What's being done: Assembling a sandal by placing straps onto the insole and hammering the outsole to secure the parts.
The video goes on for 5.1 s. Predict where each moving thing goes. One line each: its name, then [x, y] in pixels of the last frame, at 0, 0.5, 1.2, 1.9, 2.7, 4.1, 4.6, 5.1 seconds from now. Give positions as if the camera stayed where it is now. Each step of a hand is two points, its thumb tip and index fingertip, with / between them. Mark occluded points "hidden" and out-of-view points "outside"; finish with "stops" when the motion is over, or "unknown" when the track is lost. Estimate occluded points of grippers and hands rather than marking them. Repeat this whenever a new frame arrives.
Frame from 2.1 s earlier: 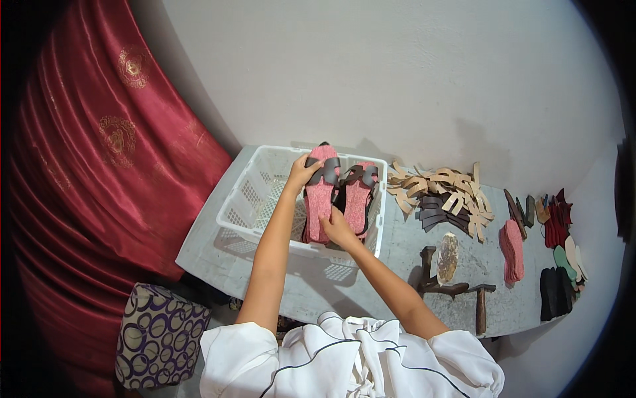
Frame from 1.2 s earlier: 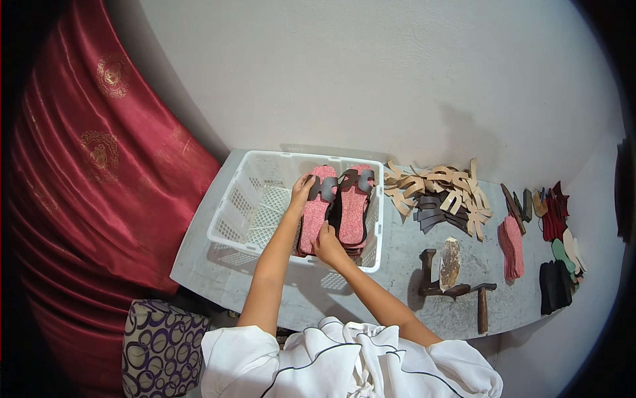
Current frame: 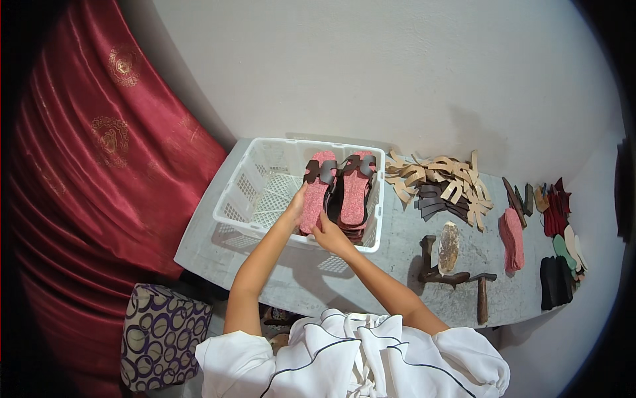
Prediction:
pink patterned insole: [515, 238] [515, 238] [515, 238] [515, 238] [517, 239] [433, 221] [436, 222] [441, 234]
dark brown H-shaped strap: hidden hidden hidden hidden hidden [449, 202] [440, 199] [486, 173]
left hand: [305, 184]/[318, 185] [318, 198]/[314, 186] [375, 215]/[364, 184] [447, 222]/[448, 209] [490, 267]/[491, 261] [432, 222]/[423, 210] [434, 226]/[423, 211] [438, 236]/[424, 218]
right hand: [311, 228]/[322, 217] [316, 228]/[329, 211] [385, 231]/[394, 210] [469, 260]/[472, 251] [507, 265]/[518, 261] [449, 221]/[449, 212] [432, 203]/[435, 194] [489, 177]/[484, 168]

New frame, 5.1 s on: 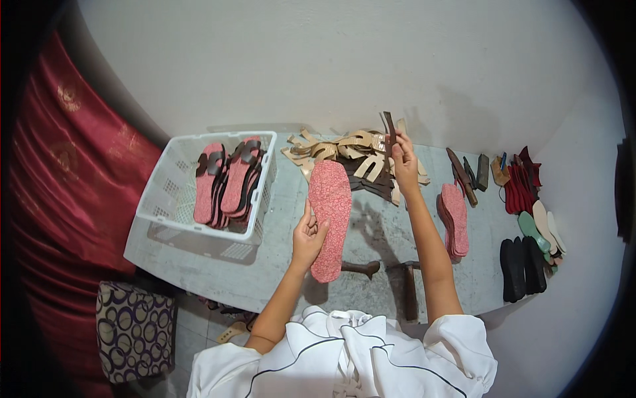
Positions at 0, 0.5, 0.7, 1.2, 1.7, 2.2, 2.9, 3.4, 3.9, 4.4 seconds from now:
pink patterned insole: [330, 219] [330, 244] [328, 249] [329, 249] [328, 249] [331, 253] stops
dark brown H-shaped strap: [389, 142] [331, 222] [322, 234] [322, 233] [334, 228] stops
left hand: [326, 221]/[312, 201] [328, 249]/[314, 232] [328, 257]/[317, 244] [328, 256]/[317, 245] [329, 255]/[312, 246] [334, 261]/[318, 254] [335, 265]/[322, 244] [336, 265]/[324, 241] stops
right hand: [394, 147]/[389, 138] [325, 234]/[320, 213] [358, 231]/[362, 210] [351, 262]/[357, 241] [377, 248]/[379, 237] [372, 243]/[373, 235] [376, 248]/[376, 240] [378, 249]/[377, 242] stops

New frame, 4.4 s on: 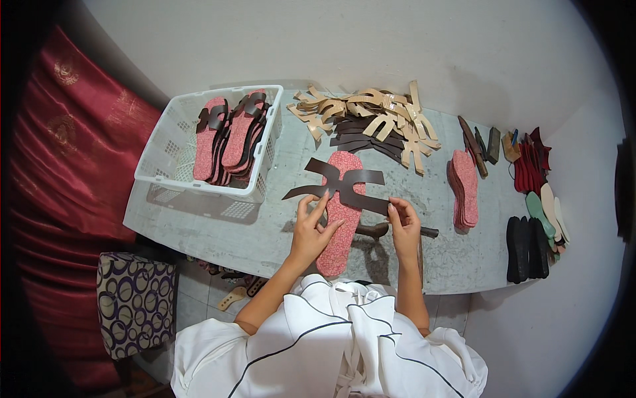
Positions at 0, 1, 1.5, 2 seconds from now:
left hand: [341, 223]/[329, 193] [340, 224]/[328, 195] [335, 216]/[329, 197] [336, 184]/[336, 163]
right hand: [391, 208]/[390, 201] [386, 206]/[391, 194] [351, 210]/[345, 188] [346, 223]/[351, 200]

